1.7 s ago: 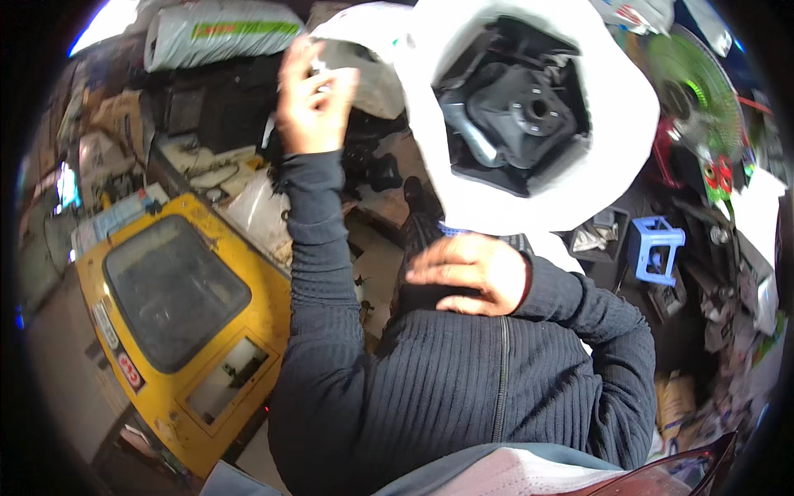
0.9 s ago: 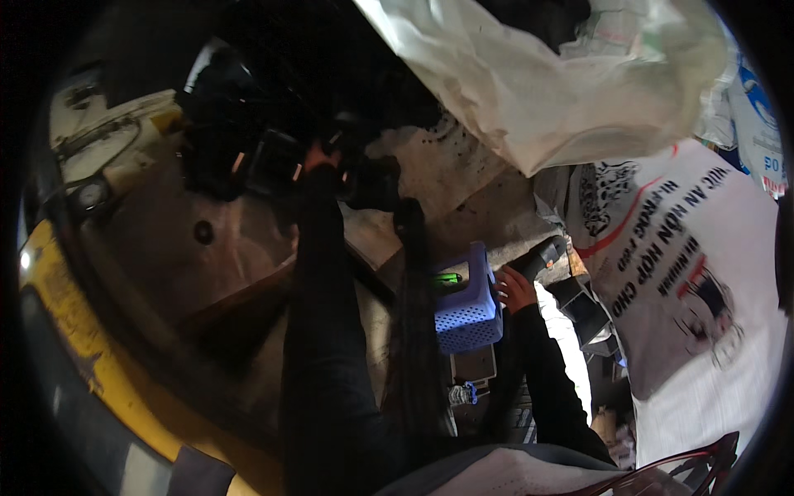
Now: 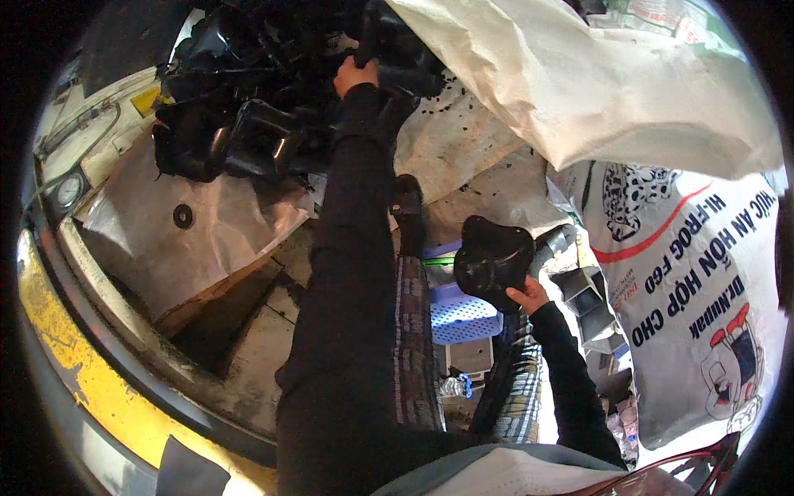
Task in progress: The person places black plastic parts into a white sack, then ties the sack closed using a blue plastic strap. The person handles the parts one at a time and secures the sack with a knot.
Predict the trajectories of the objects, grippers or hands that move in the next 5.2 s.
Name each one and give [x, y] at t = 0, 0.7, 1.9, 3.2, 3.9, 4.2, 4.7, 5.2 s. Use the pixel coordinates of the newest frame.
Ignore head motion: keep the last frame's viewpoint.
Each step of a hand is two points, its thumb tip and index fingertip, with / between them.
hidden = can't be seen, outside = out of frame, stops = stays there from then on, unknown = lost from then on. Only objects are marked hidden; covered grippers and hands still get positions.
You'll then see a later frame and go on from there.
large white woven sack: [682, 291] [682, 291] [682, 291] [682, 291] [682, 291] [709, 236] [701, 246] [688, 317]
black plastic horn-shaped part: [399, 52] hidden hidden [720, 426] hidden hidden hidden hidden

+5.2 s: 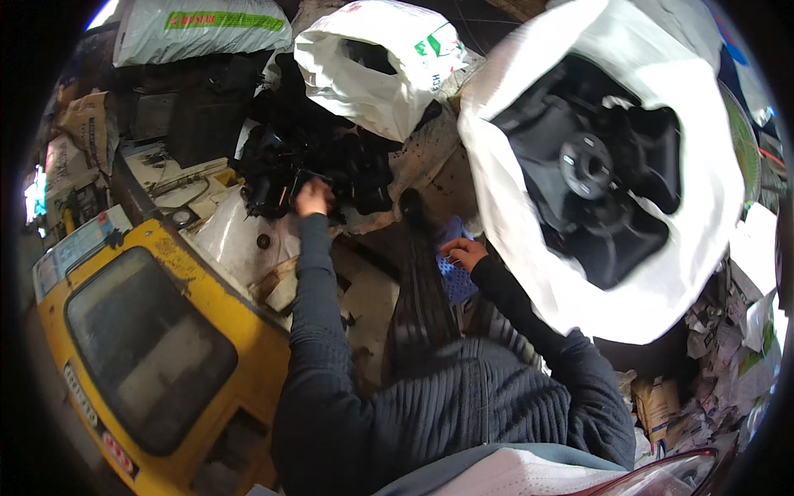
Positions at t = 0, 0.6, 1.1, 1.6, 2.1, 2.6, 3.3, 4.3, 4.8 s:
large white woven sack: [602, 174] [602, 174] [602, 174] [602, 174] [602, 174] [602, 174] [448, 131] [475, 171] [509, 137]
black plastic horn-shaped part: hidden [353, 144] [450, 235] [461, 248] [377, 300] [737, 226] [711, 258] [676, 177] [564, 182]
black plastic horn-shaped part: hidden hidden [371, 134] [374, 136] [337, 211] [570, 221] [512, 225] [551, 266] [559, 257]
left hand: [323, 183]/[321, 179] [370, 164]/[369, 158] [405, 135]/[394, 131] [403, 124]/[402, 124] [309, 259]/[307, 251] [422, 41]/[441, 24] [481, 156]/[466, 152] [494, 240]/[500, 235] [521, 257]/[485, 213]
right hand: [451, 252]/[442, 249] [445, 225]/[456, 210] [457, 232]/[461, 225] [470, 246]/[476, 239] [404, 294]/[399, 257] [761, 262]/[768, 242] [735, 279]/[735, 261] [712, 192]/[705, 164] [593, 188]/[589, 163]

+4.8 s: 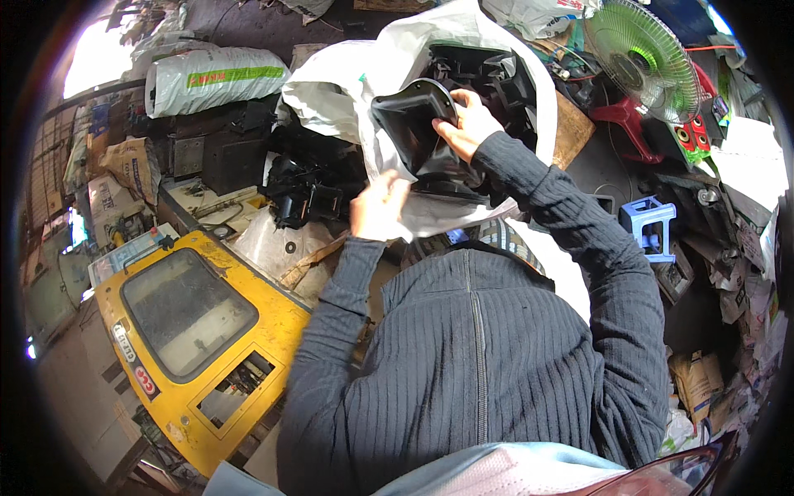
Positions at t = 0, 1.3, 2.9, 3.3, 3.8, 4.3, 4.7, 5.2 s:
large white woven sack: [453, 124] [464, 142] [565, 182] stops
smaller white sack with green print: [329, 93] [329, 93] [336, 95] [317, 83] [322, 38] stops
black plastic horn-shaped part: [418, 130] [405, 153] hidden hidden hidden hidden hidden hidden
black plastic horn-shaped part: hidden hidden hidden [349, 109] [397, 114] [403, 124] stops
left hand: [406, 187]/[383, 168] [364, 149]/[369, 153] [336, 114]/[332, 117] [313, 72]/[320, 66] [402, 120]/[391, 107] [408, 150]/[408, 145] [404, 170]/[402, 161] [395, 163]/[375, 154]
right hand: [437, 125]/[442, 112] [395, 189]/[403, 145] [418, 216]/[428, 209] [415, 198]/[422, 196] [445, 202]/[458, 199] [443, 191]/[451, 191] [422, 184]/[439, 178] [445, 180]/[457, 156]

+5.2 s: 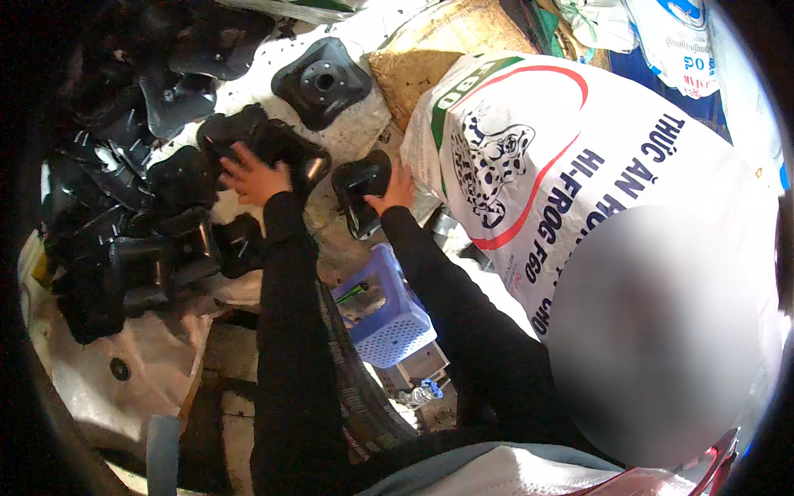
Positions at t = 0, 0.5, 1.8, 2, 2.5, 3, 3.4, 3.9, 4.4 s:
large white woven sack: [577, 192] [577, 192] [577, 192] [577, 192] [577, 192] [614, 215] [650, 247] [702, 294] [632, 253]
black plastic horn-shaped part: [362, 192] [349, 216] [699, 461] [721, 445] hidden [752, 363] hidden [775, 262] [755, 267]
black plastic horn-shaped part: [295, 155] [283, 177] [724, 442] hidden hidden hidden hidden hidden hidden
left hand: [278, 163]/[236, 144] [290, 205]/[271, 210] unknown
right hand: [368, 198]/[402, 160] [360, 216]/[359, 200] [691, 464]/[698, 457] [702, 460]/[719, 445] [723, 445]/[731, 434] [766, 299]/[773, 282] unknown

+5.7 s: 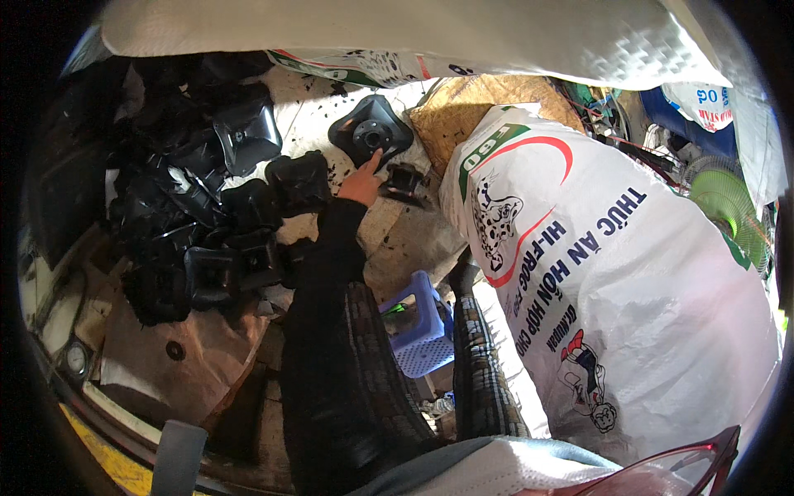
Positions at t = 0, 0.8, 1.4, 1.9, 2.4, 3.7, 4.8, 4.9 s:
black plastic horn-shaped part: [371, 133] [365, 224] hidden [700, 471] hidden [720, 421] [684, 360] [685, 380]
black plastic horn-shaped part: hidden hidden hidden [700, 402] [657, 452] [585, 415] [744, 403] [733, 419]
left hand: [373, 185]/[376, 176] [367, 275]/[358, 267] unknown

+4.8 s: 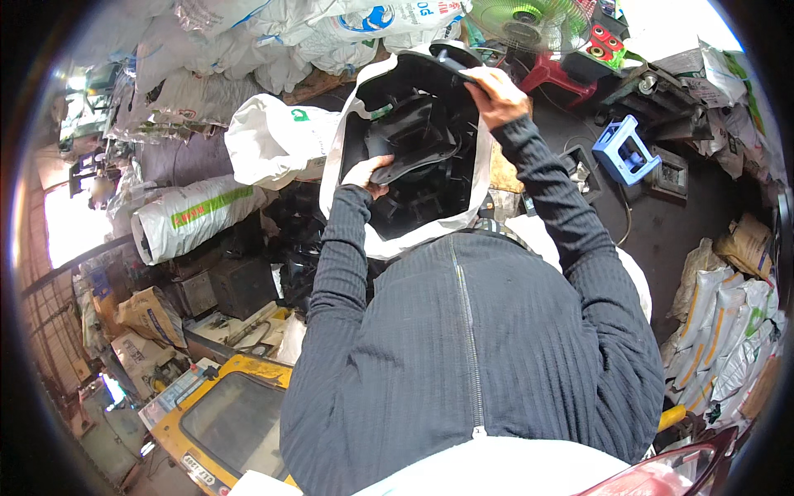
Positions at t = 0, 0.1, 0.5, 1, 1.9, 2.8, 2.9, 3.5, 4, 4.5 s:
black plastic horn-shaped part: [409, 139] [412, 141] [395, 128] [404, 125] [410, 148] [382, 129] [384, 128] [400, 124] stops
black plastic horn-shaped part: [440, 74] [469, 80] [493, 205] [455, 229] [458, 247] [449, 127] [428, 117] [413, 173] [420, 175] [420, 175]
left hand: [384, 158]/[390, 160] [392, 158]/[393, 164] [376, 144]/[376, 149] [382, 136]/[385, 142] [399, 155]/[357, 147] [426, 158]/[415, 137] [384, 141]/[401, 123] [427, 178]/[402, 152] [324, 201]/[315, 201] [314, 177]/[326, 179]
right hand: [468, 87]/[467, 75] [514, 92]/[519, 78] [495, 134]/[498, 143] [428, 184]/[430, 183] [433, 207]/[426, 193] [471, 68]/[467, 72] [462, 54]/[455, 60] [467, 145]/[472, 133] [468, 142]/[471, 125] [460, 115]/[466, 103]

